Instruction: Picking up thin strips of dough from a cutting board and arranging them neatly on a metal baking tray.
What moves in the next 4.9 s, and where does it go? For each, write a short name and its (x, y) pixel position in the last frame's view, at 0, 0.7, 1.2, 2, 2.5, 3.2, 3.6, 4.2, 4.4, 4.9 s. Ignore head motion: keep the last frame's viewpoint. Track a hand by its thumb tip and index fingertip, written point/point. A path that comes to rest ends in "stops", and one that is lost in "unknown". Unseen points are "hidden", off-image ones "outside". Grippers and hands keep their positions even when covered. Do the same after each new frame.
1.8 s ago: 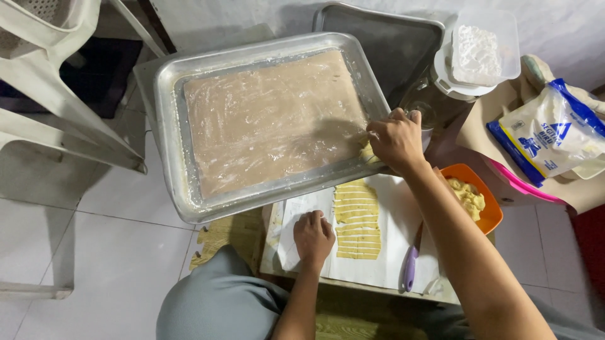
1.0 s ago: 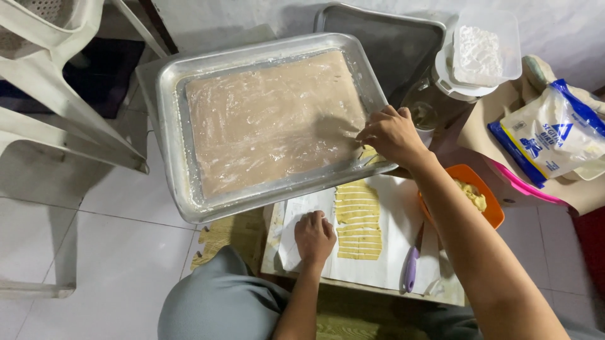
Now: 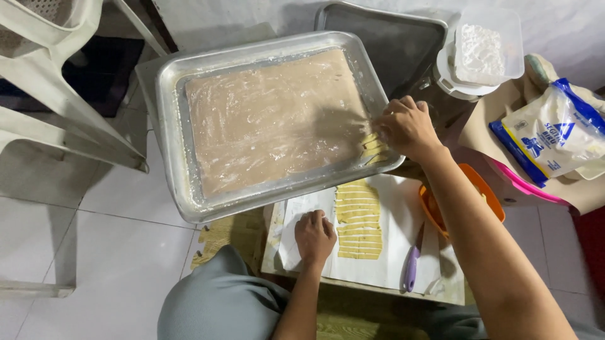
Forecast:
thin yellow dough strip: (368, 256) (368, 256) (368, 256) (368, 256) (368, 254) (396, 177) (354, 132) (360, 131) stops
right hand: (381, 134)/(379, 129) (406, 159)/(404, 150) (381, 258)/(384, 254) (374, 255)/(378, 255) (368, 253)/(370, 249) (392, 170)/(400, 166) (357, 128)/(359, 118) (364, 130)/(367, 120) stops

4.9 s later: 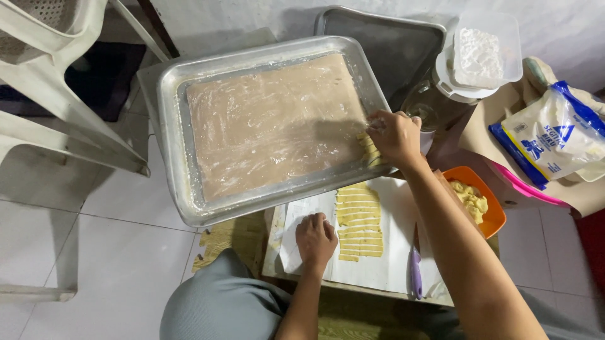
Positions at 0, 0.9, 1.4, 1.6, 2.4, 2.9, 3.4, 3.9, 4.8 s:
thin yellow dough strip: (349, 258) (349, 258) (349, 258) (349, 258) (349, 258) (350, 254) (385, 176) (354, 134) (363, 134)
right hand: (369, 133)/(370, 120) (380, 128)/(375, 118) (395, 213)/(394, 213) (362, 263)/(368, 260) (353, 258)/(360, 259) (347, 260)/(349, 256) (393, 170)/(393, 168) (356, 130)/(360, 119) (370, 130)/(370, 122)

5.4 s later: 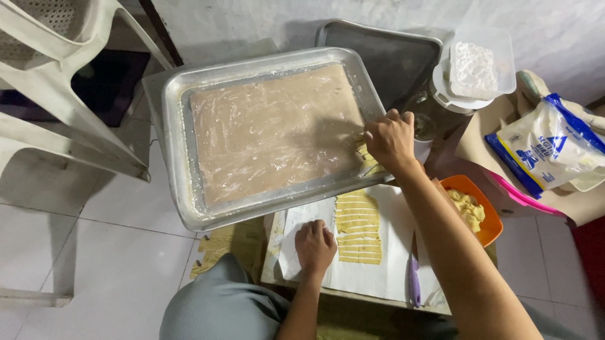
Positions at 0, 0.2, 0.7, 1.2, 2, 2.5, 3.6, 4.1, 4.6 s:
thin yellow dough strip: (371, 262) (371, 262) (371, 262) (371, 262) (370, 255) (378, 245) (353, 127) stops
right hand: (367, 136)/(367, 133) (370, 134)/(367, 134) (409, 146)/(409, 136) (380, 264)/(387, 259) (374, 254)/(379, 255) (378, 245)/(383, 240) (361, 123)/(364, 115) (362, 125)/(363, 116) (362, 125)/(361, 121)

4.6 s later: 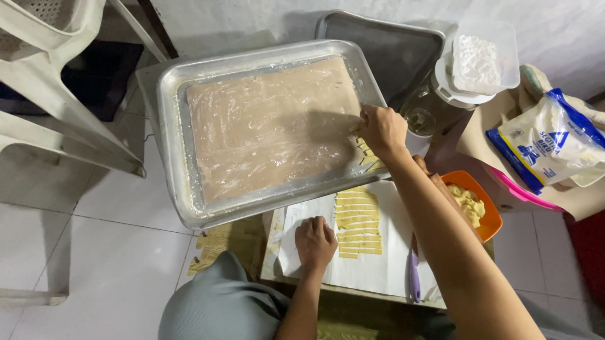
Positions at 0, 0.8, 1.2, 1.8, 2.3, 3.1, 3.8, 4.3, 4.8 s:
right hand: (365, 121)/(364, 118) (367, 120)/(370, 118) (371, 119)/(372, 118) (370, 123)/(362, 122) (370, 122)/(361, 122) (373, 121)/(368, 119) (360, 261)/(364, 258) (356, 254)/(361, 256) (349, 255)/(353, 253)

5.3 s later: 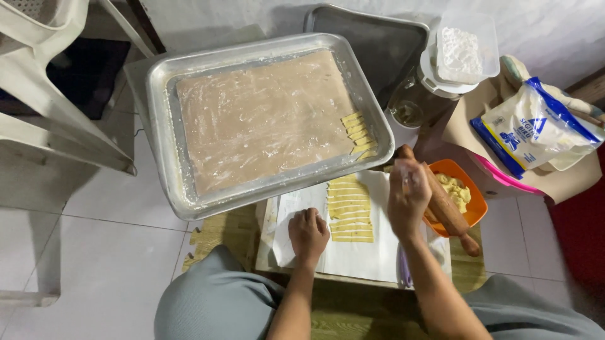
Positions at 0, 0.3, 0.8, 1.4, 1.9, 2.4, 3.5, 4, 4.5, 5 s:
thin yellow dough strip: (389, 169) (362, 109) (350, 114) (348, 117) (348, 117) (345, 113) stops
right hand: (396, 165)/(395, 161) (358, 110)/(356, 104) (351, 109)/(352, 104) (353, 112)/(352, 106) (355, 113)/(354, 108) (358, 109)/(356, 107) (383, 204)/(381, 202) (370, 242)/(372, 239) (368, 239)/(374, 242) (365, 235)/(364, 232)

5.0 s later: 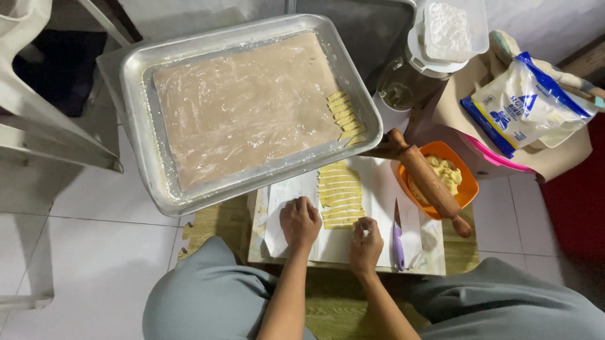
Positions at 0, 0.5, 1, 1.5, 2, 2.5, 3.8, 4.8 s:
thin yellow dough strip: (354, 226) (359, 198) (334, 96) stops
right hand: (358, 223)/(357, 220) (364, 197)/(369, 192) (335, 98)/(338, 86) (336, 88)/(337, 77) (338, 87)/(336, 80) (343, 90)/(340, 88) (335, 94)/(319, 97) (362, 228)/(366, 222)

